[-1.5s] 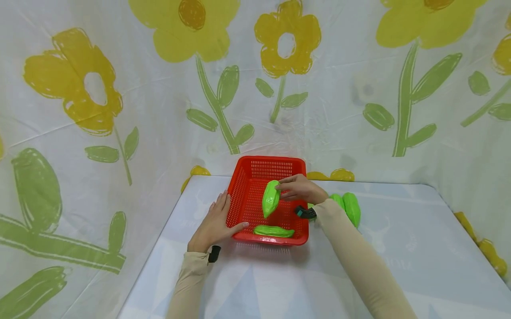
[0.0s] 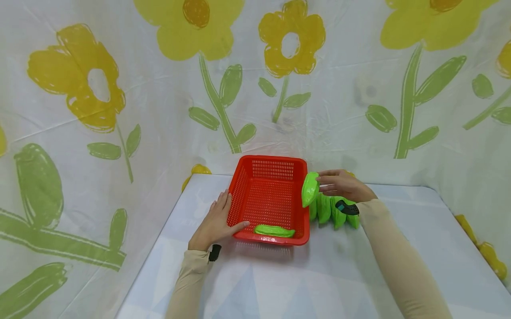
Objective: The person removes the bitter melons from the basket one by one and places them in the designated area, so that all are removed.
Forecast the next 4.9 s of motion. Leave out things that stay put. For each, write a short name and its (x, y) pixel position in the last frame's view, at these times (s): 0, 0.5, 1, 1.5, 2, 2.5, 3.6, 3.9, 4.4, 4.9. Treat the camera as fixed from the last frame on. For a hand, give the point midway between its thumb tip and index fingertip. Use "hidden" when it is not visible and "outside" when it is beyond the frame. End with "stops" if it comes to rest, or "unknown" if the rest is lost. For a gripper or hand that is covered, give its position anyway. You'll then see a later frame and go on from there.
green bitter melon: (310, 189) (325, 190) (342, 190) (357, 195) (369, 203) (372, 211) (370, 214) stops
right hand: (316, 179) (331, 178) (349, 179) (365, 185) (375, 194) (379, 201) (377, 202) stops

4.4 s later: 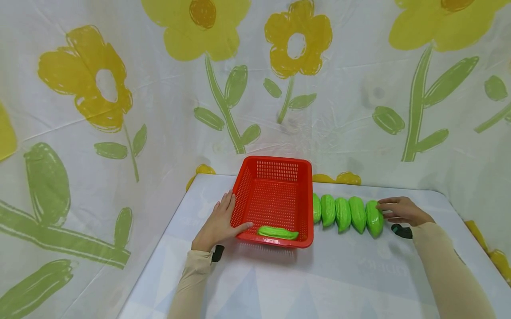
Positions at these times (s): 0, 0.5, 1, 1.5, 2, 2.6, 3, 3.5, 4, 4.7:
right hand: (380, 205) (379, 205) (383, 199) (369, 182) (342, 176) (311, 191) (291, 207) (280, 218) (276, 226) (275, 231)

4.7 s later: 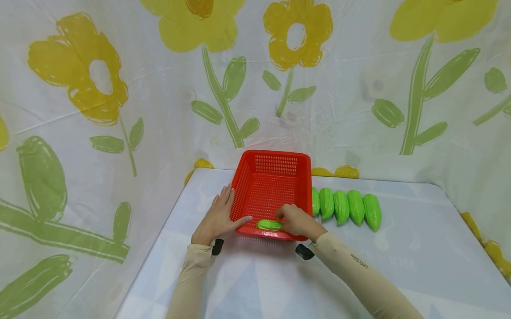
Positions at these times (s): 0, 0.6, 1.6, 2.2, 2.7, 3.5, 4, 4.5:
green bitter melon: (275, 226) (275, 225) (272, 220) (273, 212) (278, 208) (297, 203) (316, 201) (338, 199)
right hand: (275, 225) (274, 227) (271, 224) (274, 215) (279, 211) (302, 203) (321, 199) (345, 195)

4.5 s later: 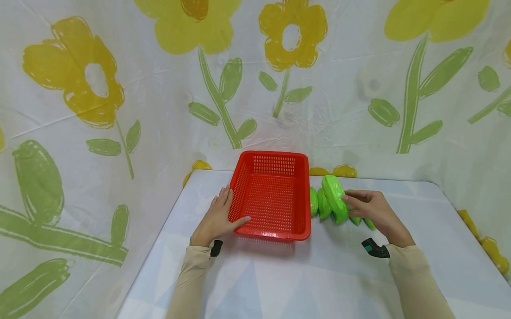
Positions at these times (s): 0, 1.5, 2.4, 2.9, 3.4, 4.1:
green bitter melon: (335, 198) (384, 198) (390, 205) (389, 210) (388, 212) (387, 214)
right hand: (342, 195) (393, 198) (400, 207) (399, 210) stops

